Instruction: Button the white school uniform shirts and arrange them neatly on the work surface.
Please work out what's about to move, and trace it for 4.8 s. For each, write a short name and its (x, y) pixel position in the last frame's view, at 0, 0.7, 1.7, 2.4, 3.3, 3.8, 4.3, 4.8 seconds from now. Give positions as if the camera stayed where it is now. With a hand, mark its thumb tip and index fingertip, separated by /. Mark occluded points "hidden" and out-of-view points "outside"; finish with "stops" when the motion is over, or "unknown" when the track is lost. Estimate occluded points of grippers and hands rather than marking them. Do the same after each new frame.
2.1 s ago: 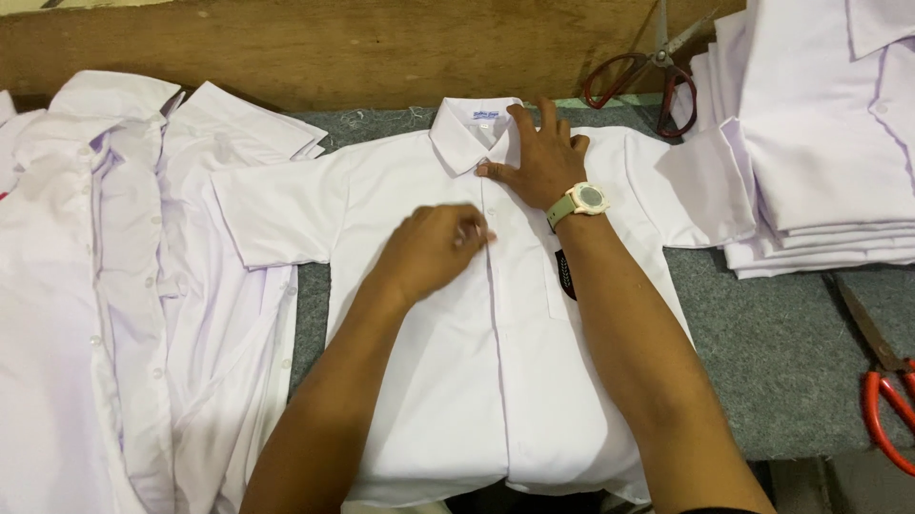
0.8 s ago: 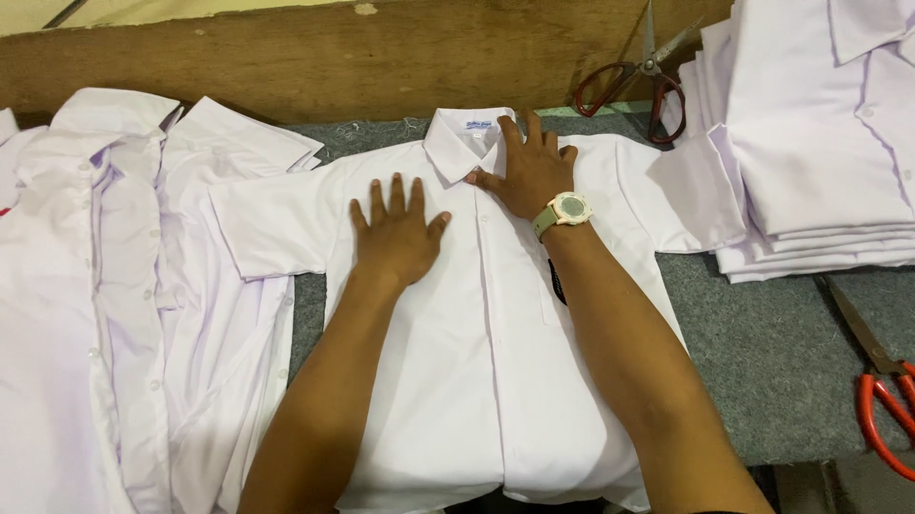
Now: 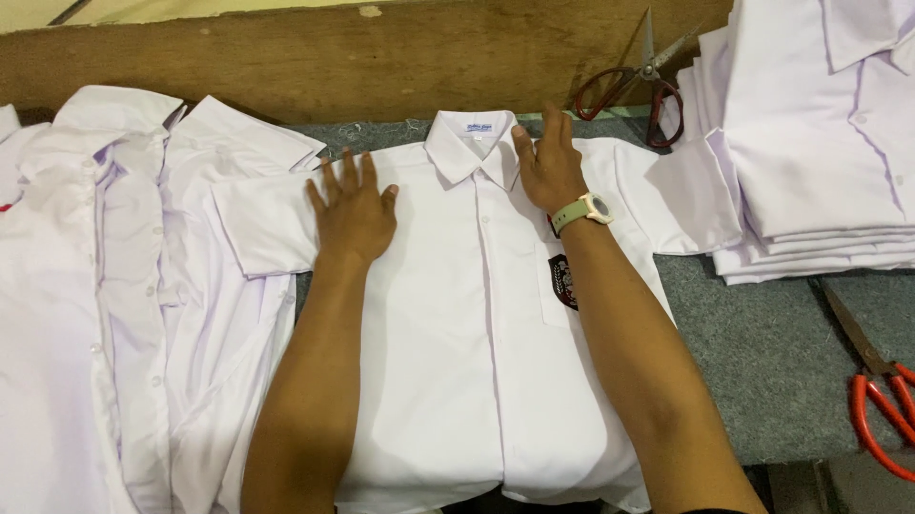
left hand: (395, 185)/(370, 160) (439, 181)/(426, 160) (433, 166)/(421, 142) (446, 173)/(408, 145) (447, 161)/(414, 138) (438, 147)/(406, 136) (379, 131)/(368, 105) (422, 145)/(418, 112)
right hand: (519, 128)/(541, 107) (536, 164)/(534, 146) (533, 167)/(531, 142) (483, 169)/(475, 144) (488, 171)/(473, 149) (487, 171)/(476, 158) stops

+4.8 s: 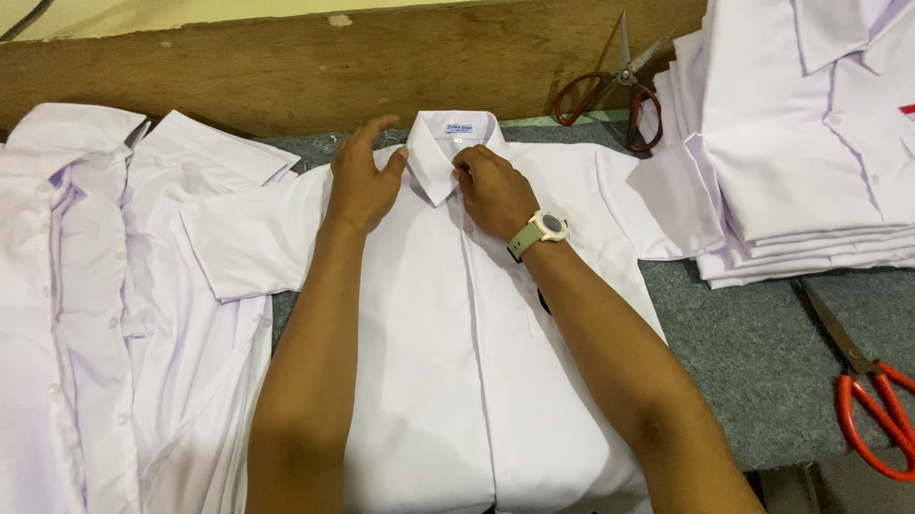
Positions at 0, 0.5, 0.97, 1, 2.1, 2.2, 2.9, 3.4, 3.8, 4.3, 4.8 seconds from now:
left hand: (402, 153)/(396, 120) (394, 142)/(392, 129) (431, 139)/(395, 95) (431, 142)/(402, 96) (427, 145)/(429, 133) (427, 149)/(429, 137) (439, 152)/(445, 146) (417, 151)/(426, 143) (393, 154)/(421, 130) (373, 156)/(374, 147) (363, 152)/(357, 146)
right hand: (464, 175)/(456, 169) (464, 177)/(456, 173) (454, 185)/(453, 184) (453, 186)/(454, 186) (485, 139)/(494, 131) (486, 143)/(493, 134) (467, 151)/(470, 146) (487, 144)/(483, 139) (505, 140)/(489, 131) (531, 158)/(527, 144) (543, 141)/(542, 137)

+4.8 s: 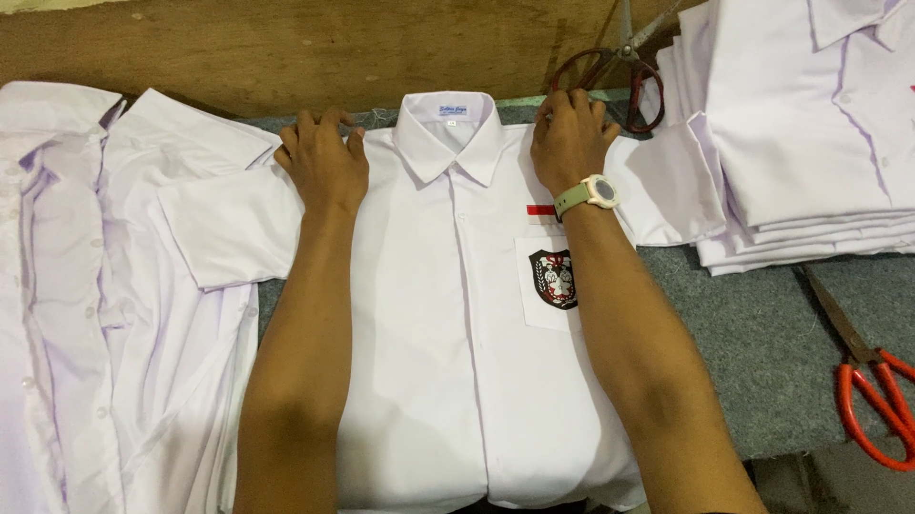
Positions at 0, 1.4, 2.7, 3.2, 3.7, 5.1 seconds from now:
left hand: (355, 136)/(349, 130) (377, 130)/(378, 131) (371, 134)/(374, 134) (375, 142)/(364, 135) (434, 133)/(429, 104) (469, 161)/(472, 129)
right hand: (544, 124)/(543, 119) (449, 141)/(452, 145) (444, 146)/(453, 149) (443, 152)/(454, 150) (509, 116)/(500, 115) (486, 148)/(499, 121)

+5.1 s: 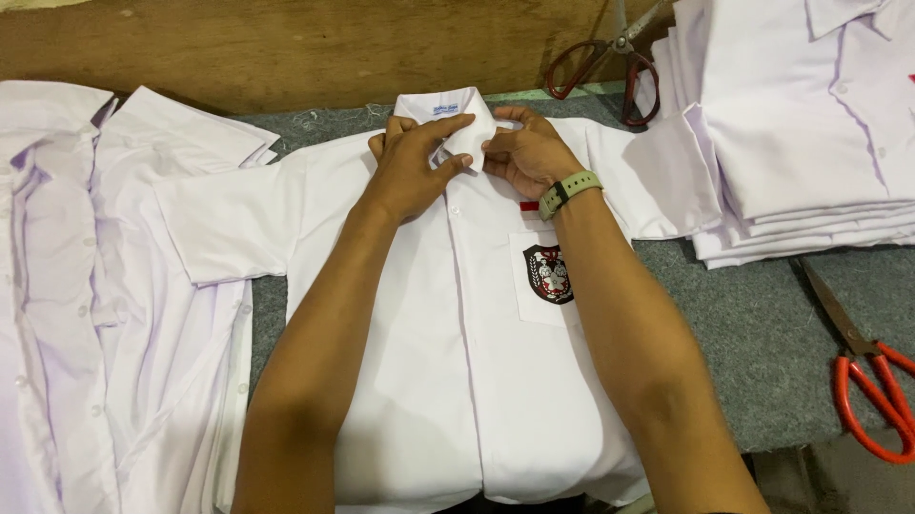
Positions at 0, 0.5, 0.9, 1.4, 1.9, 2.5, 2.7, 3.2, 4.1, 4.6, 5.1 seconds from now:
left hand: (463, 158)/(466, 125) (458, 155)/(457, 117) (454, 153)/(454, 120) (453, 159)/(457, 123) (452, 143)/(450, 106) (428, 132)/(436, 103) (440, 141)/(444, 128) (455, 157)/(454, 153) stops
right hand: (480, 145)/(494, 117) (481, 130)/(494, 114) (485, 120)/(498, 110) (487, 122)/(501, 110) (487, 126)/(497, 111) (492, 130)/(499, 112) (488, 129)/(494, 114) (457, 127)/(476, 156) (475, 133)/(479, 158) stops

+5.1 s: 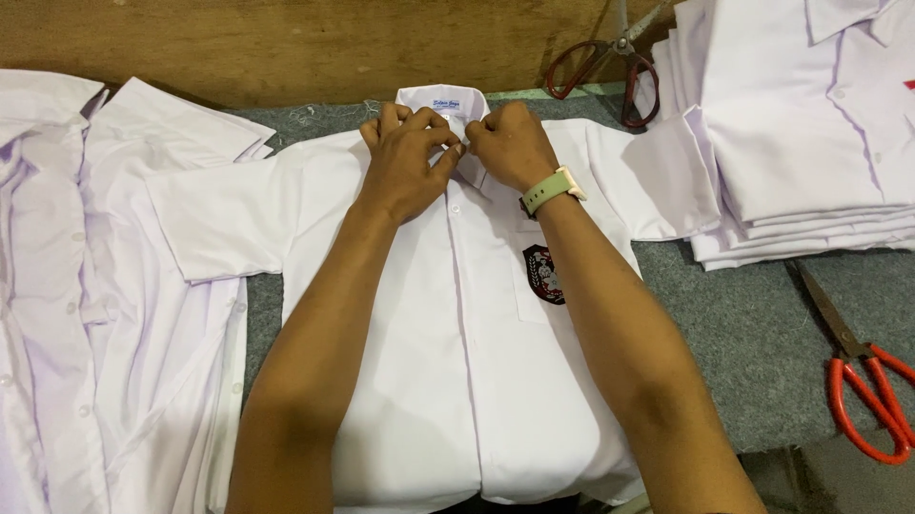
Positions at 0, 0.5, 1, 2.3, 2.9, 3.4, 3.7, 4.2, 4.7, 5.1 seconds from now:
left hand: (458, 151)/(458, 155) (456, 161)/(456, 156) (455, 157)/(452, 156) (410, 141)/(427, 143) (396, 138)/(414, 137) (405, 139)/(417, 109) (402, 148)/(423, 100) (396, 144)/(420, 103) (390, 120)/(414, 109) (422, 121)/(428, 109)
right hand: (475, 131)/(482, 158) (475, 145)/(461, 143) (482, 139)/(471, 146) (446, 158)/(449, 166) (446, 165)/(460, 186) (444, 157)/(448, 162) (458, 155)/(472, 173) (438, 178)/(429, 183) (434, 171)/(429, 175) (460, 121)/(471, 109)

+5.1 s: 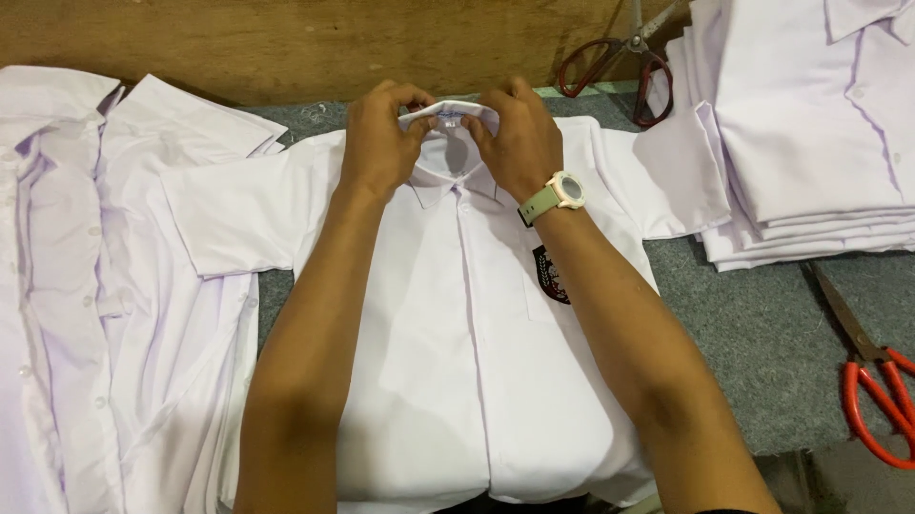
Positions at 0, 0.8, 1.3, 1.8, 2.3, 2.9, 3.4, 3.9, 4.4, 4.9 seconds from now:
white short-sleeved school uniform shirt: (470, 291) (468, 290) (470, 291) (472, 288) (471, 292) (466, 292) (466, 292) (467, 297) (466, 318) (466, 318)
left hand: (429, 117)/(436, 106) (393, 127)/(411, 113) (379, 137)/(383, 132) (369, 124)/(373, 119) (384, 125)/(374, 112) (466, 200)/(448, 207) (465, 196)/(468, 190) (487, 231)/(489, 198) (413, 197)/(395, 180) (336, 172)/(302, 158)
right hand: (468, 118)/(479, 106) (495, 107)/(486, 102) (553, 125)/(544, 129) (564, 111)/(558, 114) (531, 121)/(529, 109) (459, 153)/(467, 144) (467, 152)/(463, 145) (484, 130)/(509, 90) (516, 177)/(538, 148) (537, 169)/(563, 142)

